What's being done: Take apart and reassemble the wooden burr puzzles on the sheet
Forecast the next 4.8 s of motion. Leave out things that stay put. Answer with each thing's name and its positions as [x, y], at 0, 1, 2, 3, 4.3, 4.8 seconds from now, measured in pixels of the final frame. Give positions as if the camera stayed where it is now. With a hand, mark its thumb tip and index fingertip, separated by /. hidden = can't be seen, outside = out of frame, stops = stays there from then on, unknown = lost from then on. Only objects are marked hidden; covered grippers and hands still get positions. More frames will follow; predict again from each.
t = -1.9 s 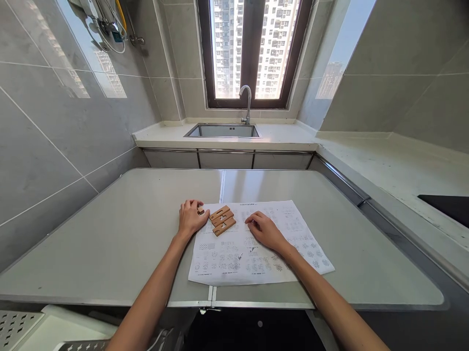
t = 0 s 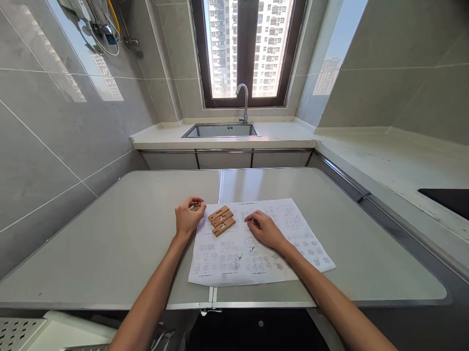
light notched wooden block: [194, 206] [258, 245] [236, 236] [235, 222] [252, 252] [256, 254]
light notched wooden block: hidden [269, 240] [274, 243] [275, 243] [256, 246] [256, 251]
left hand: [203, 204]/[204, 203] [266, 252]/[270, 232] [246, 247]/[245, 229] [241, 227]/[246, 221] [259, 270]/[259, 242] [262, 274]/[260, 241]
right hand: [250, 222]/[245, 223] [260, 210]/[258, 209] [279, 252]/[278, 248] [281, 251]/[280, 246] [266, 248]/[263, 256] [269, 246]/[267, 259]

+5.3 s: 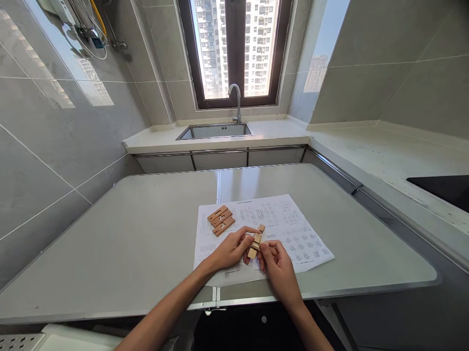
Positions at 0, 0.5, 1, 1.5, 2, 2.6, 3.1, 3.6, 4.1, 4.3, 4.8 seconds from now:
light notched wooden block: [254, 249] [255, 249] [251, 241] [239, 227] stops
light notched wooden block: [260, 230] [260, 230] [260, 230] [260, 230] [260, 230] [253, 232] [258, 239] [260, 243] [264, 245] [256, 257] [254, 261]
light notched wooden block: [258, 247] [258, 244] [270, 244] [265, 244] [265, 246] [264, 247] [262, 242] [261, 240] [266, 241] [262, 248] [256, 251]
left hand: [254, 237]/[260, 236] [264, 267]/[263, 237] [260, 259]/[257, 230] [248, 237]/[241, 219] [251, 248]/[252, 223] [255, 246]/[255, 236] [260, 255]/[253, 243] [262, 258]/[255, 249] [259, 252]/[255, 243] [254, 238]/[257, 233] [258, 242]/[256, 248]
right hand: [262, 243]/[261, 251] [268, 241]/[263, 253] [279, 237]/[271, 252] [278, 239]/[268, 250] [278, 240]/[267, 251] [277, 241]/[266, 251] [275, 240]/[268, 242] [266, 245]/[266, 242] [270, 244]/[271, 250] [262, 251]/[265, 256] [262, 248]/[259, 245]

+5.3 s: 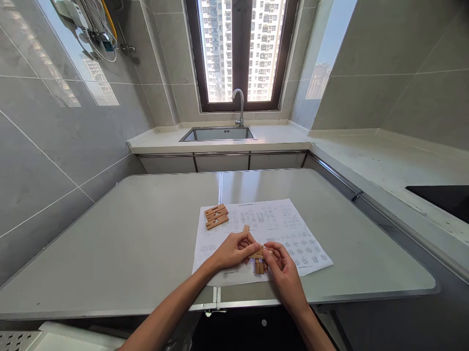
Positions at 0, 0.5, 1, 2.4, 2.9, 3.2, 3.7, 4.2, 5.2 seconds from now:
light notched wooden block: [246, 229] [246, 229] [246, 229] [246, 229] [246, 229] [246, 229] [246, 229] [253, 241] [265, 240]
light notched wooden block: [259, 263] [258, 262] [259, 262] [260, 259] [260, 259] [259, 251] [248, 227] [252, 230] [257, 243]
light notched wooden block: [259, 253] [259, 253] [259, 252] [259, 253] [258, 249] [259, 243] [242, 222] [246, 226] [253, 235]
left hand: [261, 247]/[257, 252] [261, 250]/[257, 250] [261, 250]/[257, 251] [259, 242]/[261, 248] [264, 263]/[265, 246] [263, 267]/[264, 241] [245, 227]/[247, 219] [248, 232]/[252, 223] [264, 260]/[262, 232]
right hand: [265, 250]/[264, 246] [266, 250]/[265, 248] [266, 249]/[264, 249] [270, 247]/[264, 255] [270, 246]/[265, 252] [271, 245]/[266, 247] [264, 250]/[261, 252] [250, 259]/[247, 242] [265, 252]/[269, 241]

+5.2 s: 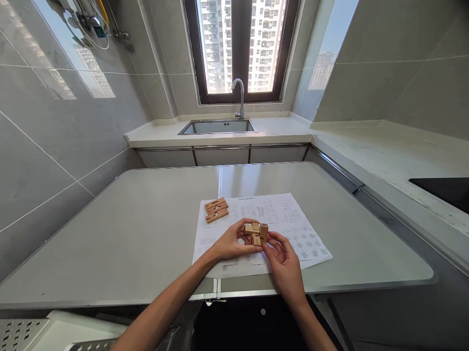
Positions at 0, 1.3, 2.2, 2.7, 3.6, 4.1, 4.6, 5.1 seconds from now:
light notched wooden block: [264, 232] [263, 236] [264, 237] [266, 236] [261, 236] [261, 239] [263, 245] [263, 240]
light notched wooden block: [256, 236] [255, 238] [256, 239] [259, 240] [261, 240] [261, 246] [263, 250] [264, 245]
light notched wooden block: [252, 228] [252, 231] [253, 232] [257, 233] [261, 237] [260, 238] [260, 245] [261, 242]
left hand: [263, 252]/[261, 225] [261, 256]/[261, 228] [263, 255]/[262, 230] [265, 255]/[264, 226] [262, 254]/[266, 231] [265, 264]/[268, 234] [266, 267]/[269, 235] [265, 265]/[264, 225]
right hand: [264, 244]/[268, 233] [263, 246]/[266, 242] [266, 247]/[266, 245] [275, 239]/[269, 232] [267, 242]/[267, 231] [271, 242]/[269, 238] [273, 243]/[275, 261] [274, 239]/[275, 259]

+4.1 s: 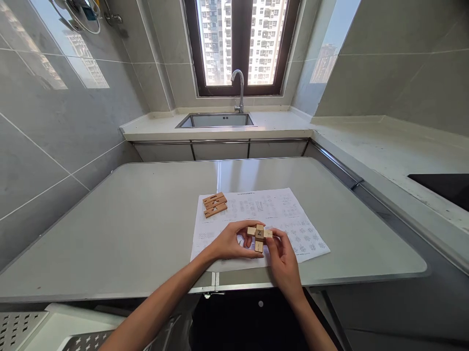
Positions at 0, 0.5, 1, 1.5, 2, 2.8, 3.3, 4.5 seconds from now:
light notched wooden block: [259, 234] [262, 240] [262, 235] [281, 203] [285, 201] stops
light notched wooden block: [259, 241] [261, 245] [262, 240] [281, 205] [285, 202] stops
light notched wooden block: [259, 233] [259, 240] [260, 236] [281, 203] [285, 201] stops
flat slotted brown wooden slat: [213, 198] [213, 198] [213, 198] [213, 198] [215, 196] [232, 208] [234, 211] [229, 201]
flat slotted brown wooden slat: [215, 204] [215, 204] [215, 204] [215, 204] [218, 201] [234, 216] [236, 219] [235, 221]
flat slotted brown wooden slat: [216, 211] [216, 211] [216, 211] [216, 211] [218, 208] [231, 227] [233, 230] [217, 238]
left hand: [263, 259]/[266, 229] [263, 261]/[267, 230] [263, 259]/[262, 220] [230, 213]/[227, 198] [222, 210]/[215, 197] [230, 212]/[227, 211] [232, 214]/[228, 218] [228, 204]/[227, 209]
right hand: [270, 237]/[267, 233] [271, 238]/[272, 255] [272, 234]/[273, 253] [288, 199]/[290, 215] [293, 197]/[294, 215] [293, 195]/[292, 213] [271, 214]/[274, 226] [230, 239]/[234, 233]

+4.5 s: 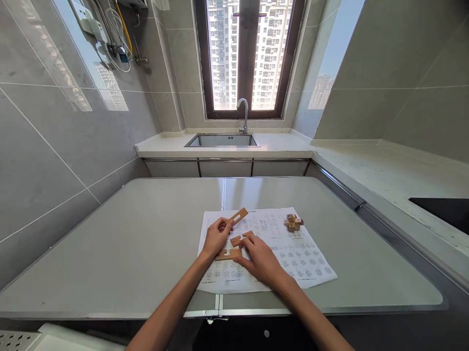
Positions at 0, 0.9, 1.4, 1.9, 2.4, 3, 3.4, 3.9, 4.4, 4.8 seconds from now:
flat slotted brown wooden slat: [237, 218] [237, 219] [232, 212] [235, 214] [236, 213] [238, 214] [239, 216] [240, 217] [246, 225] [248, 225]
flat slotted brown wooden slat: [229, 254] [233, 254] [243, 221] [249, 220] [253, 219] [256, 221] [257, 222] [253, 221] stops
left hand: [235, 221]/[234, 226] [236, 221]/[234, 227] [229, 216]/[231, 219] [236, 222]/[236, 214] [235, 224]/[237, 215] [235, 225]/[234, 224] [235, 226]/[234, 225] [238, 229]/[238, 228] [239, 233]/[241, 226] [237, 233]/[242, 227]
right hand: [236, 258]/[240, 251] [239, 260]/[249, 264] [251, 222]/[252, 237] [254, 222]/[253, 236] [253, 221]/[251, 236] [251, 222]/[249, 237] [251, 224]/[249, 239] [250, 224]/[253, 240] [246, 230]/[248, 240] [247, 230]/[249, 241]

